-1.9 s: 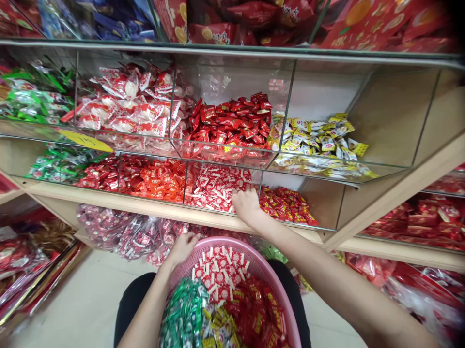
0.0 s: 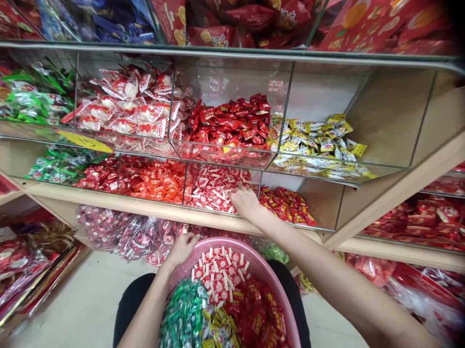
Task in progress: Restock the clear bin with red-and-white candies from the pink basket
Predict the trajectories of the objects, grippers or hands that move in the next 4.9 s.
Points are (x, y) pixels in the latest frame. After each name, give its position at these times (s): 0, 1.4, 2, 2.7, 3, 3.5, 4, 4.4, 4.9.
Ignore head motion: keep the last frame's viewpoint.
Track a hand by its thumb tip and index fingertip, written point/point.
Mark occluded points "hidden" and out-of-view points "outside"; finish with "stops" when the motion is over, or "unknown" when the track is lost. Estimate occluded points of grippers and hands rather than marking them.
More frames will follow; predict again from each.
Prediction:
pink plastic basket of candies: (227, 304) (228, 308) (227, 307) (225, 298) (228, 291) (229, 293) (229, 289) (230, 300) (228, 304)
red-and-white wrapped candy: hidden hidden hidden hidden hidden hidden (242, 199) (246, 194) (205, 256)
left hand: (201, 235)/(199, 243) (200, 236)/(199, 244) (201, 236)/(198, 245) (202, 234)/(197, 245) (203, 235)/(200, 243) (202, 232)/(202, 239) (250, 202)/(249, 202) (247, 199)/(250, 195) (209, 261)/(209, 259)
right hand: (238, 198)/(233, 199) (202, 257)/(203, 254) (196, 265)/(193, 257) (231, 252)/(227, 255) (251, 250)/(249, 257) (258, 247)/(254, 247) (251, 251)/(247, 248) stops

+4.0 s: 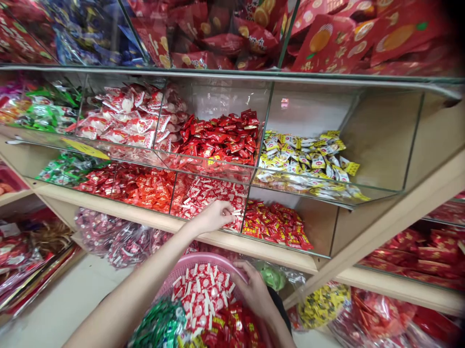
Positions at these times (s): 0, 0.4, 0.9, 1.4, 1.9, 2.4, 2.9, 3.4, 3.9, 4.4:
pink plastic basket of candies: (206, 313) (204, 326) (201, 331) (199, 331) (203, 318) (205, 307) (202, 317) (203, 327) (202, 327) (203, 322)
red-and-white wrapped candy: (228, 213) (234, 208) (185, 272) (190, 278) hidden hidden hidden hidden hidden hidden
red-and-white wrapped candy: hidden hidden hidden hidden hidden hidden (201, 213) (187, 247) (199, 272) hidden
left hand: (236, 217)/(236, 216) (234, 214)/(239, 209) (188, 278)/(190, 275) (191, 284)/(193, 280) (190, 251)/(191, 255) (188, 249)/(182, 266) stops
right hand: (235, 271)/(232, 267) (237, 272)/(233, 267) (237, 272)/(233, 267) (236, 272)/(233, 267) (235, 273)/(232, 268) (201, 233)/(195, 233) (203, 219)/(201, 223) (200, 247)/(197, 251) (208, 283)/(205, 284) (198, 239)/(197, 244)

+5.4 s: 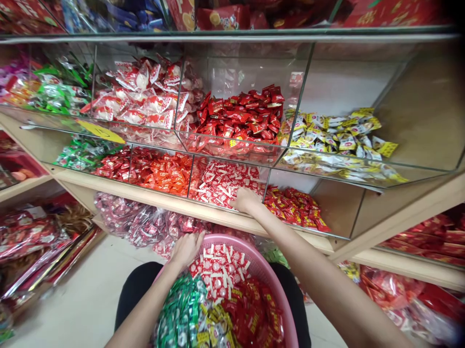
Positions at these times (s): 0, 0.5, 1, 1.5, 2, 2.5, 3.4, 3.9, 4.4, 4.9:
pink plastic basket of candies: (224, 303) (224, 303) (223, 299) (224, 293) (223, 293) (222, 296) stops

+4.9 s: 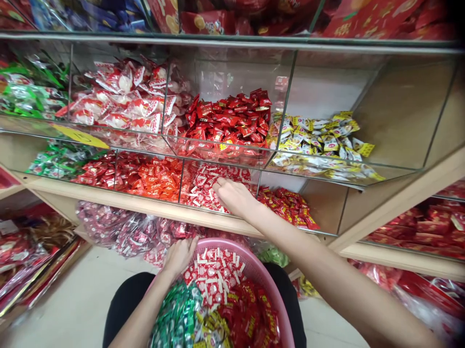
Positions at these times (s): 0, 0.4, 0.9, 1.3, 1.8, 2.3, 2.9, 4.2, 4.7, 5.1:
right hand: (220, 195)/(217, 196) (230, 263)/(227, 257) (228, 268)/(225, 263) (219, 256)/(218, 251) (215, 205)/(218, 199) (217, 207)/(221, 200) (229, 256)/(226, 247) (226, 190)/(227, 187) (227, 188)/(228, 186) (233, 186)/(229, 188)

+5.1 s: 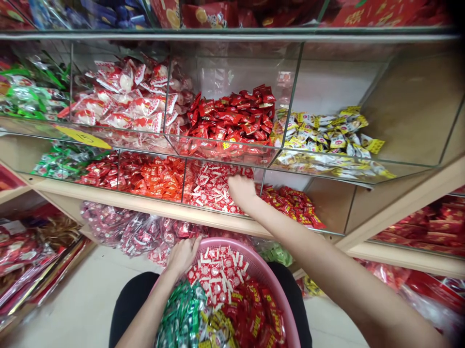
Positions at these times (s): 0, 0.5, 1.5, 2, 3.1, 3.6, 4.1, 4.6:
right hand: (236, 185)/(232, 187) (228, 241)/(220, 237) (221, 274)/(220, 276) (225, 261)/(220, 261) (234, 190)/(231, 191) (234, 256)/(225, 250) (236, 262)/(226, 248) (225, 249)/(215, 237)

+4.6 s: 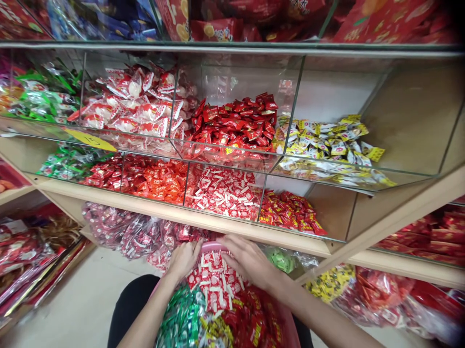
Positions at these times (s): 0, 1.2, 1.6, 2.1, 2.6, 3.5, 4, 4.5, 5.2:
left hand: (203, 240)/(199, 252) (202, 241)/(199, 252) (202, 242)/(199, 252) (202, 241)/(199, 253) (201, 241)/(197, 253) (194, 236)/(197, 243) stops
right hand: (226, 253)/(217, 241) (217, 254)/(217, 246) (217, 255)/(212, 250) (212, 221)/(214, 221) (236, 197)/(233, 196) unknown

